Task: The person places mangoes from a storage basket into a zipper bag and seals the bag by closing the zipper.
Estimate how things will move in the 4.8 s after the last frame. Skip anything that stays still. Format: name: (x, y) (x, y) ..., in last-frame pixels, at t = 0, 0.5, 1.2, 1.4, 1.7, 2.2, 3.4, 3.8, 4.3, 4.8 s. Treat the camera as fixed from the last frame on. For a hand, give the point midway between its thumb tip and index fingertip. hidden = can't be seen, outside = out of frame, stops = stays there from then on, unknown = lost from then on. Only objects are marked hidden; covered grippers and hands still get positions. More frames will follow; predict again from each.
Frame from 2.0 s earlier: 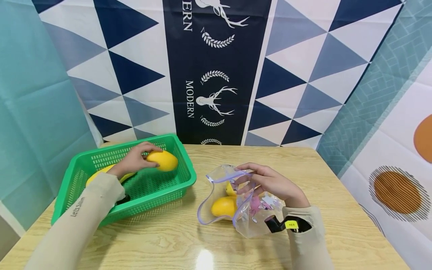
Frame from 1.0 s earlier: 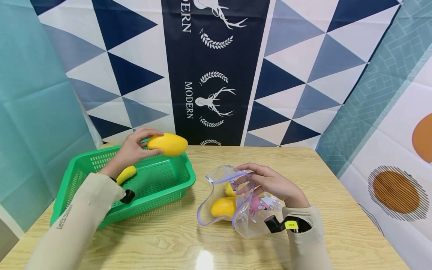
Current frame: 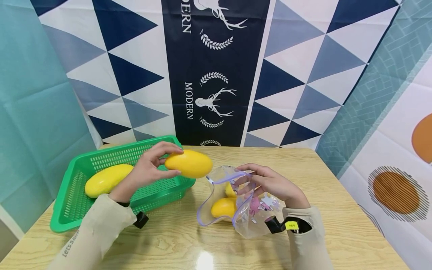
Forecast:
small orange-yellow mango: (188, 164) (196, 174) (205, 192) (209, 196) (214, 200) (221, 206) (231, 207) (231, 207) (229, 212) (229, 212)
left hand: (188, 162) (194, 173) (204, 191) (207, 195) (212, 199) (221, 206) (238, 217) (233, 211) (220, 199) (196, 183)

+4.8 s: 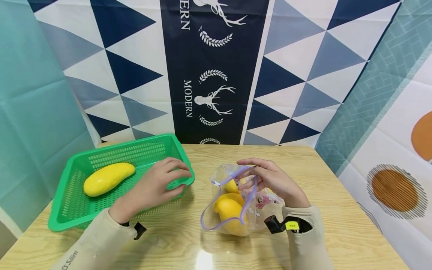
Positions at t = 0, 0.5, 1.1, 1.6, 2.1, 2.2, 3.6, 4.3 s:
long yellow mango: (108, 178) (108, 178) (108, 178) (108, 178) (108, 178) (108, 178) (112, 177) (120, 167)
left hand: (196, 182) (181, 171) (162, 161) (143, 151) (128, 147) (124, 149) (112, 178) (123, 165)

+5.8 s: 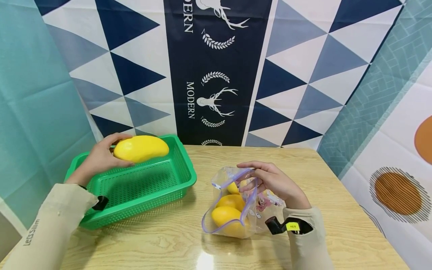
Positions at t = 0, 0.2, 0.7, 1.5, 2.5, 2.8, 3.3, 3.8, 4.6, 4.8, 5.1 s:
long yellow mango: (140, 149) (145, 148) (151, 147) (169, 160) (196, 186) (203, 193) (209, 202) (212, 200) (220, 197) (221, 196) (223, 195)
left hand: (140, 150) (144, 150) (149, 150) (165, 162) (191, 187) (198, 195) (205, 205) (209, 204) (223, 201) (226, 200) (229, 197)

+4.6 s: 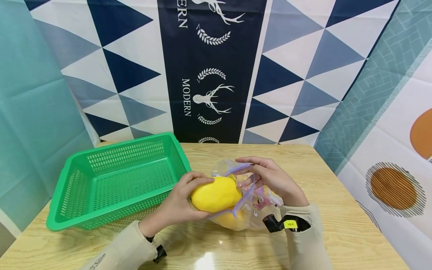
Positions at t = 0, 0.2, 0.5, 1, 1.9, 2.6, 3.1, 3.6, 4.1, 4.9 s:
small orange-yellow mango: (220, 215) (220, 215) (220, 215) (220, 215) (220, 215) (220, 215) (215, 204) (220, 200) (219, 194) (212, 196)
long yellow mango: (217, 195) (218, 194) (220, 193) (224, 192) (228, 191) (230, 190) (232, 190) (245, 195) (244, 197) (231, 191)
clear zipper bag with purple seal: (244, 199) (244, 199) (243, 198) (243, 198) (239, 196) (241, 197) (240, 196) (236, 193) (232, 192) (223, 184)
left hand: (219, 199) (223, 198) (226, 194) (230, 195) (222, 181) (222, 187) (219, 184) (215, 176) (209, 168) (198, 153)
right hand: (250, 164) (249, 164) (249, 164) (250, 164) (253, 162) (255, 161) (255, 160) (257, 157) (259, 154) (259, 151)

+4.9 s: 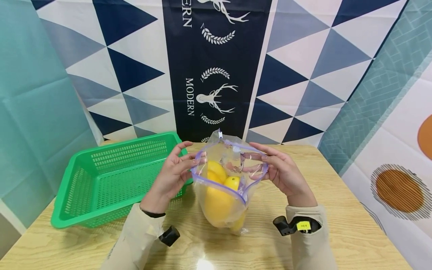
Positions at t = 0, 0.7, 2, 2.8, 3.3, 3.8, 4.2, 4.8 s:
small orange-yellow mango: (219, 196) (216, 192) (217, 191) (217, 190) (219, 189) (224, 188) (229, 188) (238, 192)
long yellow mango: (234, 191) (233, 191) (233, 190) (232, 189) (233, 183) (235, 180) (237, 177) (239, 173)
clear zipper bag with purple seal: (227, 184) (226, 182) (227, 181) (226, 180) (225, 179) (226, 177) (228, 175) (230, 175)
left hand: (202, 152) (202, 146) (205, 147) (204, 147) (203, 147) (206, 149) (205, 147) (197, 144)
right hand: (263, 151) (263, 151) (270, 152) (244, 186) (245, 189) (252, 177) (265, 172) (275, 170)

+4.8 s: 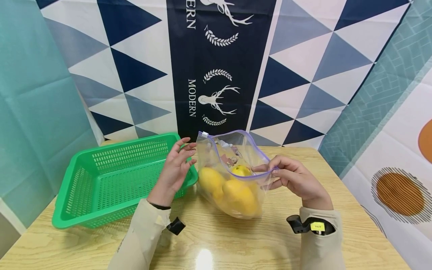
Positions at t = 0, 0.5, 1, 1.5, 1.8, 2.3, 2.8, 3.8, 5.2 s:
small orange-yellow mango: (240, 194) (245, 199) (253, 199) (268, 210) (268, 210) (263, 197) stops
long yellow mango: (242, 175) (244, 178) (247, 181) (252, 192) (250, 193) (246, 187) stops
clear zipper bag with purple seal: (233, 176) (235, 178) (240, 181) (247, 191) (246, 194) (244, 190) stops
left hand: (199, 145) (208, 150) (211, 153) (214, 164) (212, 166) (206, 156) (205, 154) (207, 156) (209, 156)
right hand: (278, 172) (281, 174) (291, 173) (304, 171) (303, 167) (296, 156) (294, 153) (294, 150) (276, 148)

